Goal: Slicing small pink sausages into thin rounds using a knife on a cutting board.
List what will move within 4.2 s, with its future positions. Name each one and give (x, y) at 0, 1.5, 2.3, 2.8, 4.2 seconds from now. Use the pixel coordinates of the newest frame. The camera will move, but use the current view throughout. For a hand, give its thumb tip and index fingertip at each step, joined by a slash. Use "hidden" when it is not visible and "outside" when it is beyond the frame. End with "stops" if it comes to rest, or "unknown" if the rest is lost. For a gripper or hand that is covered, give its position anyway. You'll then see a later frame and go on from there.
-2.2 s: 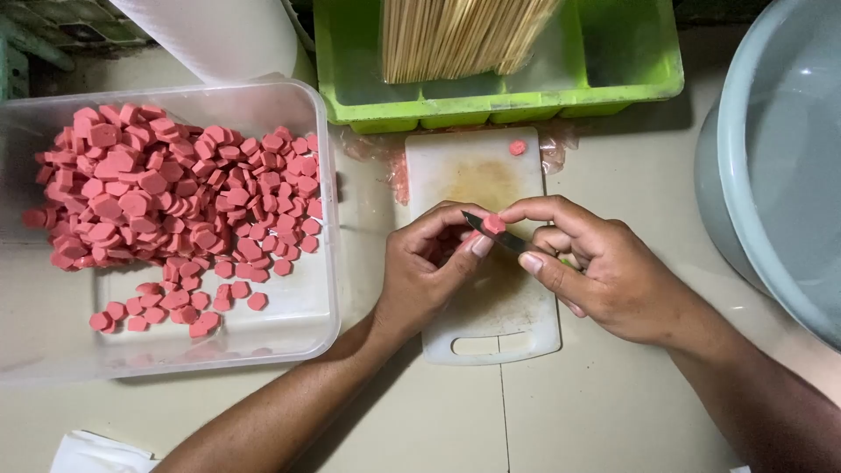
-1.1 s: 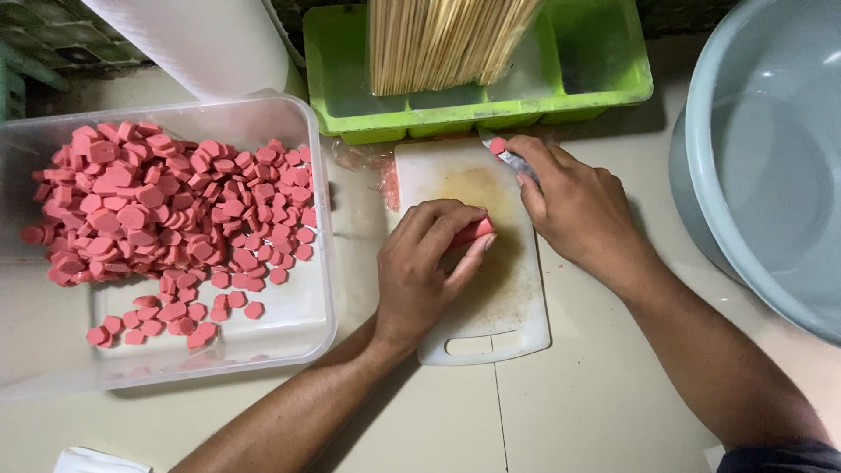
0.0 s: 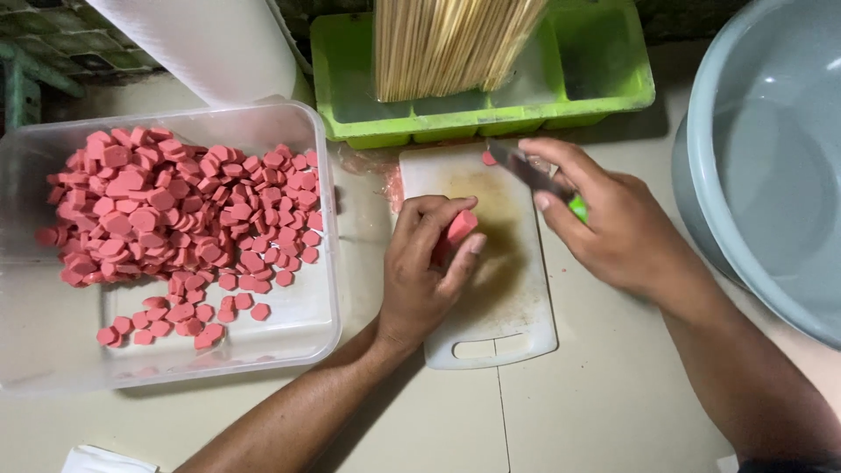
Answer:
small knife with green handle: (541, 181) (496, 246) (496, 245) (495, 243) (497, 235)
left hand: (476, 237)/(470, 200) (468, 232)/(473, 213) (468, 231)/(475, 216) stops
right hand: (544, 204)/(526, 147) (514, 268)/(477, 207) (512, 265)/(476, 210) (509, 261)/(475, 211) (509, 252)/(476, 214)

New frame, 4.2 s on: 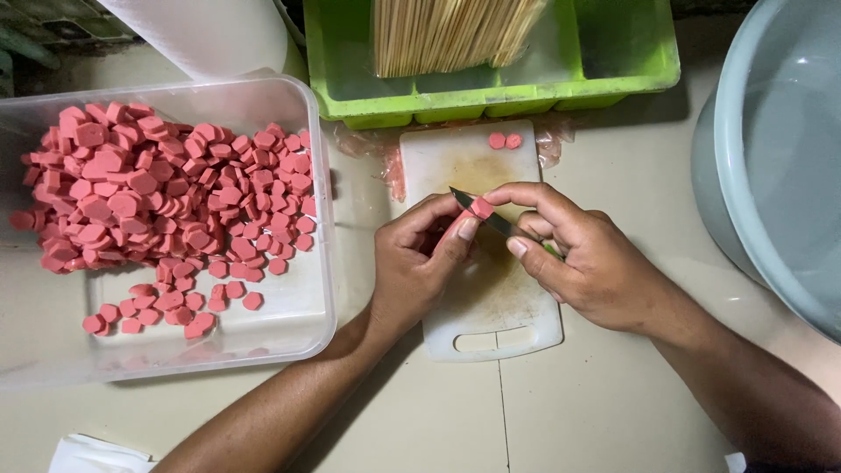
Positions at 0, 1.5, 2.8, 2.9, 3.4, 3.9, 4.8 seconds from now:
small knife with green handle: (503, 226) (508, 157) (526, 172) (527, 175) (509, 202) (532, 168) (526, 153)
pink sausage stick: (467, 217) (463, 203) (455, 197) (455, 196) (448, 200) (450, 200) (458, 201)
pink sausage slice: (482, 208) (486, 142) (479, 137) stops
left hand: (472, 221)/(483, 212) (477, 211)/(475, 183) (463, 206)/(464, 174) (466, 206)/(460, 170) (462, 204)/(457, 169) (465, 206)/(456, 171) (468, 205)/(467, 172)
right hand: (516, 245)/(482, 202) (520, 171)/(501, 138) (538, 192)/(517, 147) (537, 199)/(516, 154) (529, 227)/(508, 172) (538, 192)/(521, 145) (533, 166)/(509, 133)

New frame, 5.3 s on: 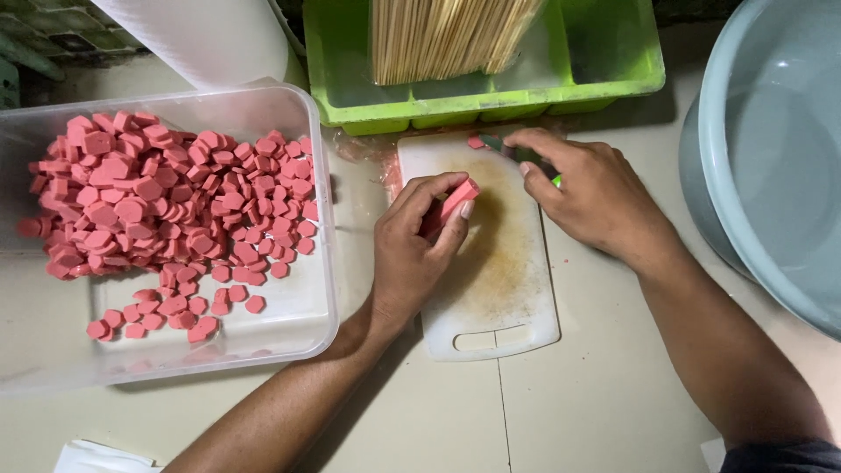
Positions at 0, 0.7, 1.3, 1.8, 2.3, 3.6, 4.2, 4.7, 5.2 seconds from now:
small knife with green handle: (522, 156) (477, 223) (481, 222) (482, 222) (482, 221) (481, 214) (498, 193) (511, 167) (491, 165)
pink sausage stick: (456, 202) (439, 201) (438, 210) (438, 211) (441, 210) (437, 213) (442, 203) (442, 203) (433, 195)
pink sausage slice: hidden hidden hidden hidden hidden (459, 193) (479, 176) (483, 150) (457, 149)
left hand: (466, 206)/(464, 173) (452, 205)/(443, 177) (452, 207)/(454, 184) (453, 208)/(457, 184) (453, 209)/(460, 187) (454, 209)/(463, 190) (453, 202)/(452, 176) (455, 205)/(451, 174) (441, 201)/(438, 167)
right hand: (528, 166)/(505, 134) (491, 243)/(466, 185) (492, 239)/(467, 183) (493, 238)/(464, 184) (497, 236)/(465, 184) (492, 229)/(468, 191) (505, 211)/(490, 168) (511, 186)/(500, 152) (492, 179)/(473, 141)

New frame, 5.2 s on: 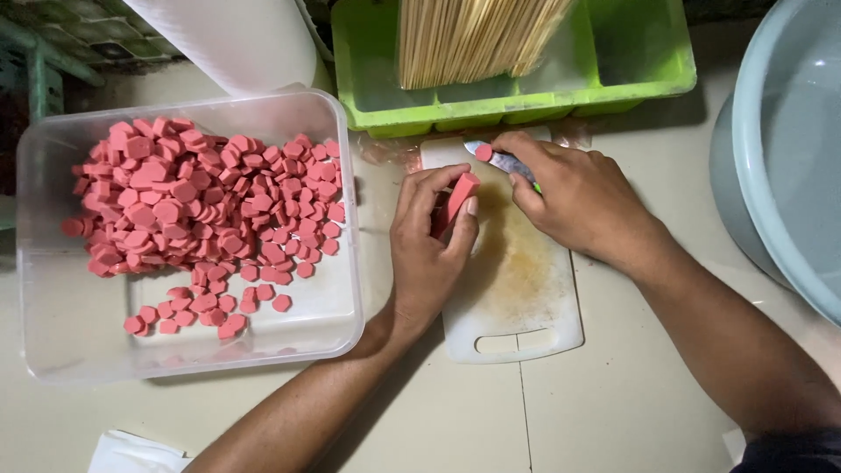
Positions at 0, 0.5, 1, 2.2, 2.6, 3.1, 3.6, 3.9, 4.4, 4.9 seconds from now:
small knife with green handle: (515, 167) (508, 156) (528, 182) (537, 145) (535, 143) (553, 154) (497, 212) stops
left hand: (466, 203)/(464, 169) (466, 204)/(466, 169) (467, 202)/(467, 168) (467, 207)/(469, 169) (471, 206)/(473, 170) (473, 206)/(475, 171) (471, 206)/(469, 182) stops
right hand: (516, 181)/(498, 143) (531, 177)/(504, 139) (551, 201)/(516, 164) (554, 165)/(530, 131) (566, 157)/(531, 128) (559, 166)/(528, 141) (516, 230)/(484, 190) (515, 227)/(483, 186) (511, 234)/(480, 185) (510, 233)/(480, 182)

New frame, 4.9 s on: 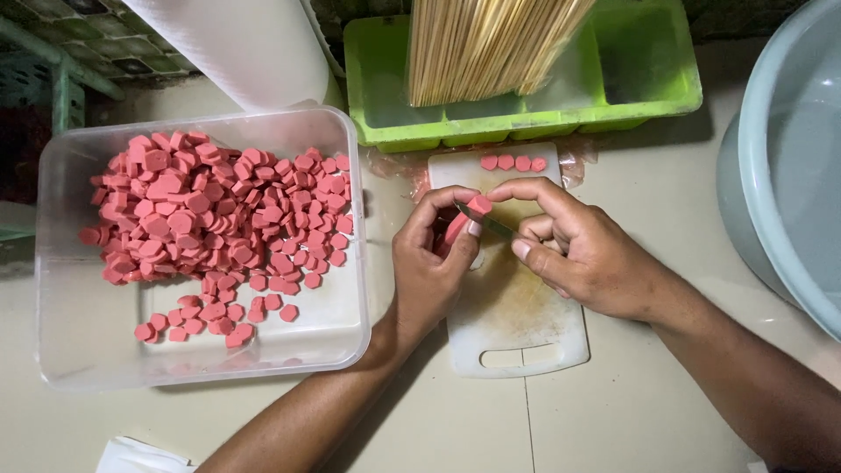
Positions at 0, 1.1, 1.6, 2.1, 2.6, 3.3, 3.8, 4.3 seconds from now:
small knife with green handle: (499, 229) (498, 228) (498, 228) (498, 226) (499, 224) (502, 220) (519, 186) (499, 171)
pink sausage stick: (460, 223) (459, 226) (459, 227) (458, 226) (458, 226) (457, 229) (445, 215) (448, 212)
pink sausage slice: hidden hidden hidden (480, 207) (481, 207) (485, 210) (489, 172) (478, 161)
left hand: (474, 220)/(478, 201) (475, 219)/(478, 198) (474, 221)/(480, 202) (474, 220)/(480, 203) (475, 220)/(479, 203) (475, 221)/(484, 209) (454, 206)/(448, 187) (457, 206)/(448, 184)
right hand: (515, 248)/(486, 198) (515, 246)/(485, 193) (516, 246)/(485, 193) (514, 243)/(487, 189) (514, 239)/(487, 188) (512, 234)/(498, 199) (512, 203)/(507, 168) (506, 189)/(495, 156)

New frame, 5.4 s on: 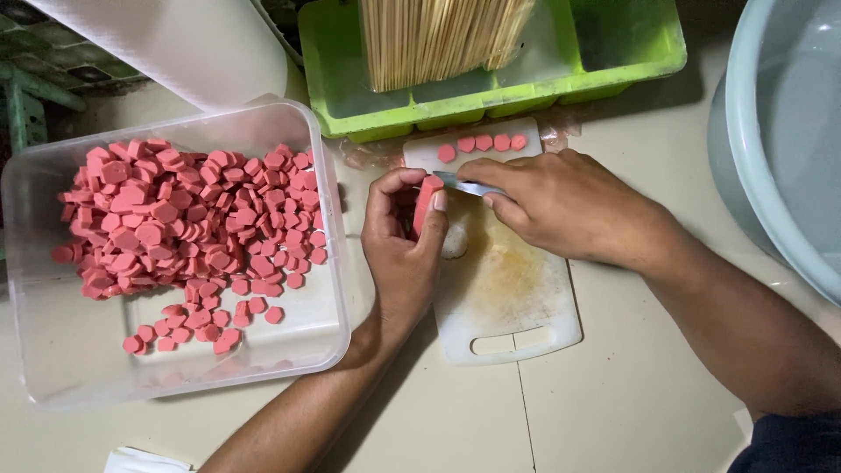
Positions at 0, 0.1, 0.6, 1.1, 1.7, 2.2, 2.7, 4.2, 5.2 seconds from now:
small knife with green handle: (481, 189) (479, 188) (498, 166) (506, 179) (473, 215) (471, 216) (468, 215) stops
left hand: (437, 197)/(420, 177) (438, 196)/(421, 177) (432, 195)/(427, 176) (429, 200)/(428, 176) (432, 206)/(425, 182) (433, 204)/(432, 186) (435, 205)/(434, 185) stops
right hand: (500, 201)/(459, 174) (496, 201)/(460, 170) (505, 185)/(475, 154) (522, 202)/(483, 157) (491, 234)/(446, 182) (485, 235)/(447, 187) (483, 234)/(442, 186) (484, 231)/(441, 188) (483, 226)/(443, 178)

